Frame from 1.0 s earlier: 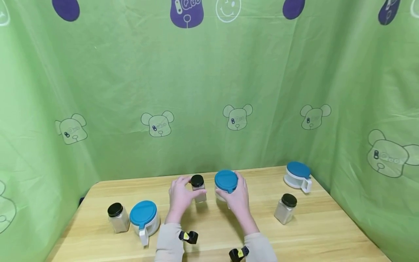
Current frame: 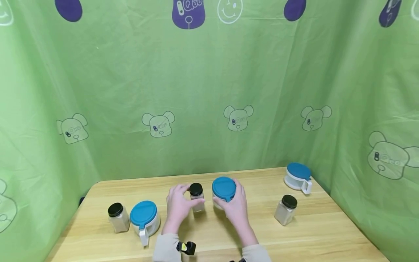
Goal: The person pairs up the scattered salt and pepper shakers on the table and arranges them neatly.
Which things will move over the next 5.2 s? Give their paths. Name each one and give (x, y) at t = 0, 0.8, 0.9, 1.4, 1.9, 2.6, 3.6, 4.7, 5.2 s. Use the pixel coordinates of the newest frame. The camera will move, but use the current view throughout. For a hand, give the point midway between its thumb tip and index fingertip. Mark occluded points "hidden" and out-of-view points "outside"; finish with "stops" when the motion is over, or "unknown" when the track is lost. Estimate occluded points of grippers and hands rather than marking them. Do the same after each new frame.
black-capped glass shaker: (197, 197) (195, 203) (196, 204) (194, 207) stops
white seasoning pot with blue lid: (224, 192) (221, 199) (220, 200) (219, 204) (218, 205) (218, 207) (216, 209) stops
left hand: (209, 191) (206, 196) (206, 197) (205, 200) stops
right hand: (234, 186) (232, 193) (231, 194) (230, 197) (228, 199) (228, 200) (226, 202) stops

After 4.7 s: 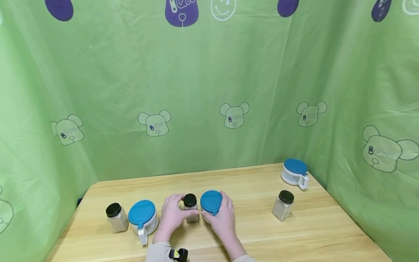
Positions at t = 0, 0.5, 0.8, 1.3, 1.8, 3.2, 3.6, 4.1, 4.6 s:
left hand: (202, 201) (202, 201) (202, 201) (203, 201) (201, 197) (215, 194) (224, 195) (237, 202) (250, 206)
right hand: (222, 200) (222, 200) (221, 200) (221, 198) (222, 193) (242, 184) (251, 186) (264, 184) (278, 178)

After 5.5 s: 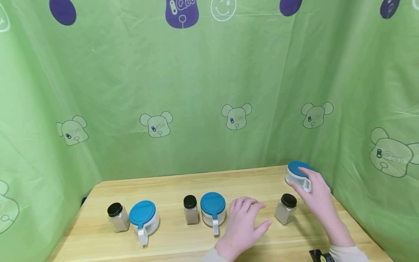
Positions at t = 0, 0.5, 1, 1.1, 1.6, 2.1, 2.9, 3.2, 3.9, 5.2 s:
left hand: (277, 212) (286, 206) (291, 203) (293, 203) (296, 201) (297, 203) (298, 204) (297, 204) (298, 206) (293, 205)
right hand: (304, 173) (311, 173) (315, 172) (316, 171) (318, 169) (317, 165) (311, 168) stops

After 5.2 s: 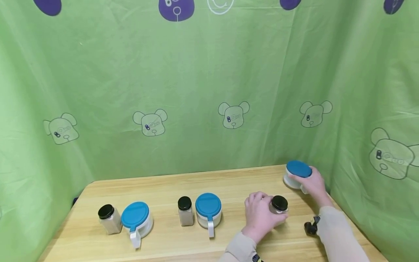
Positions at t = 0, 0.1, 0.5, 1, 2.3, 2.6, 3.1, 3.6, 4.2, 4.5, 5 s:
black-capped glass shaker: (277, 210) (277, 210) (276, 210) (274, 209) (270, 211) (269, 211) (266, 210) (265, 210) (262, 208) stops
white seasoning pot with blue lid: (298, 175) (299, 175) (302, 175) (304, 177) (304, 187) (302, 189) (297, 193) (296, 196) (290, 200) (288, 201) (286, 203)
left hand: (291, 207) (291, 207) (290, 207) (288, 205) (283, 205) (282, 205) (278, 204) (277, 205) (274, 204) stops
right hand: (309, 170) (310, 170) (313, 170) (316, 172) (315, 182) (313, 185) (308, 188) (306, 191) (301, 194) (300, 196) (297, 198)

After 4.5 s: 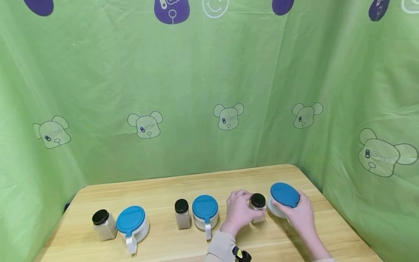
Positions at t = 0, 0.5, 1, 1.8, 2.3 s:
white seasoning pot with blue lid: (283, 200) (281, 203) (280, 205) stops
right hand: (294, 195) (292, 197) (290, 199) (289, 201) (289, 203)

